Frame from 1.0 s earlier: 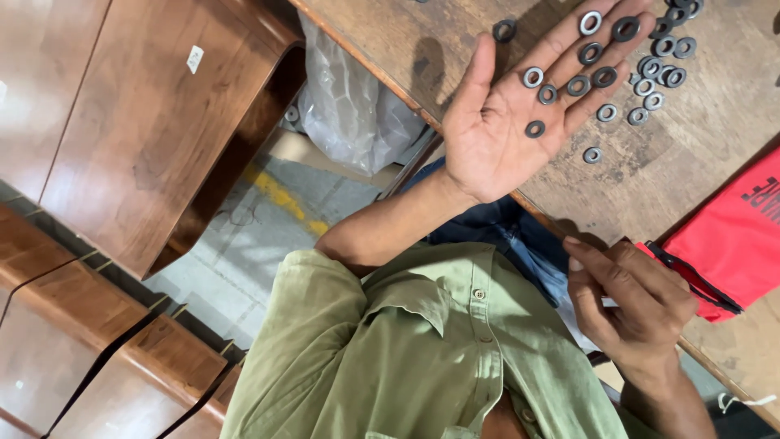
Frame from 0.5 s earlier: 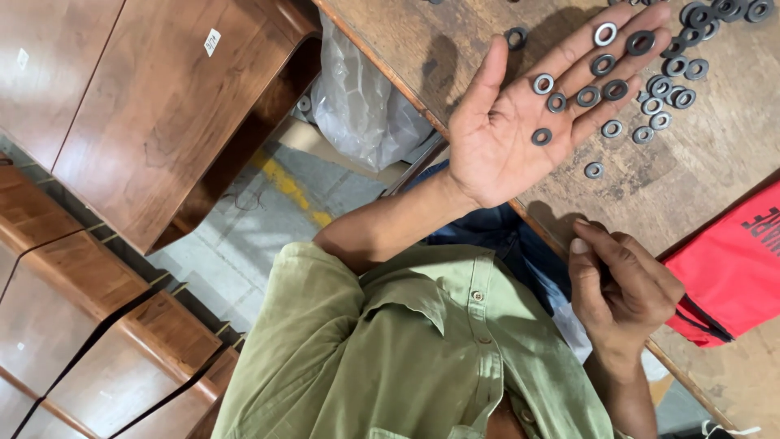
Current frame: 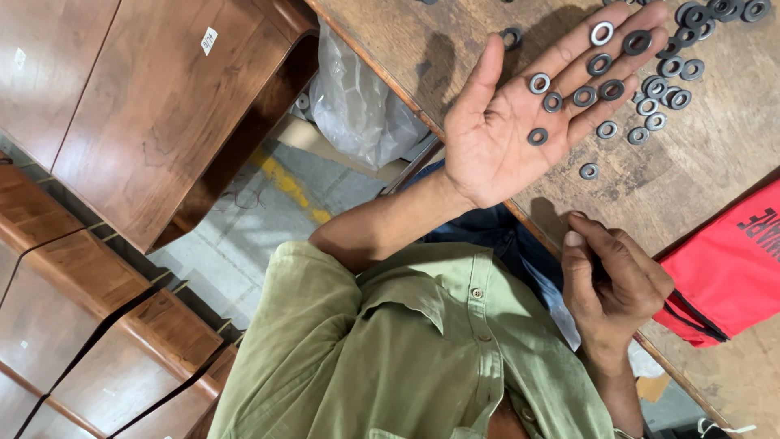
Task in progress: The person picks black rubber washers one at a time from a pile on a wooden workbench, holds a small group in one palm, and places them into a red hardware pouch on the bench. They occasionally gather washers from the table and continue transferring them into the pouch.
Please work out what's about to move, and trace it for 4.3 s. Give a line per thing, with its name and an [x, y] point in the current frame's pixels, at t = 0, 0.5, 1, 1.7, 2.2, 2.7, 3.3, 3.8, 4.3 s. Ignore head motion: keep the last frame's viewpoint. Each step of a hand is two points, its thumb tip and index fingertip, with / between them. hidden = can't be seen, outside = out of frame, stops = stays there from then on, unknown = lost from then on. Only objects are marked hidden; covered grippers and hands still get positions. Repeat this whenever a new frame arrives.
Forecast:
handful of black washers: [584, 80] [581, 80] [579, 77] [613, 208] [668, 349] [642, 324] outside hidden hidden
red hardware pouch: [731, 268] [731, 268] [731, 268] [731, 268] [731, 268] [729, 242] outside outside [765, 189]
left hand: [492, 37]/[617, 15] [489, 34]/[614, 13] [495, 36]/[610, 17] [643, 153]/[676, 202] [675, 276]/[719, 249] [657, 269]/[684, 263] outside outside [777, 172]/outside
right hand: [577, 233]/[580, 212] [576, 229]/[578, 211] [600, 223]/[603, 208] [640, 206]/[631, 177] [731, 375]/[705, 327] [702, 349]/[679, 306] outside unknown

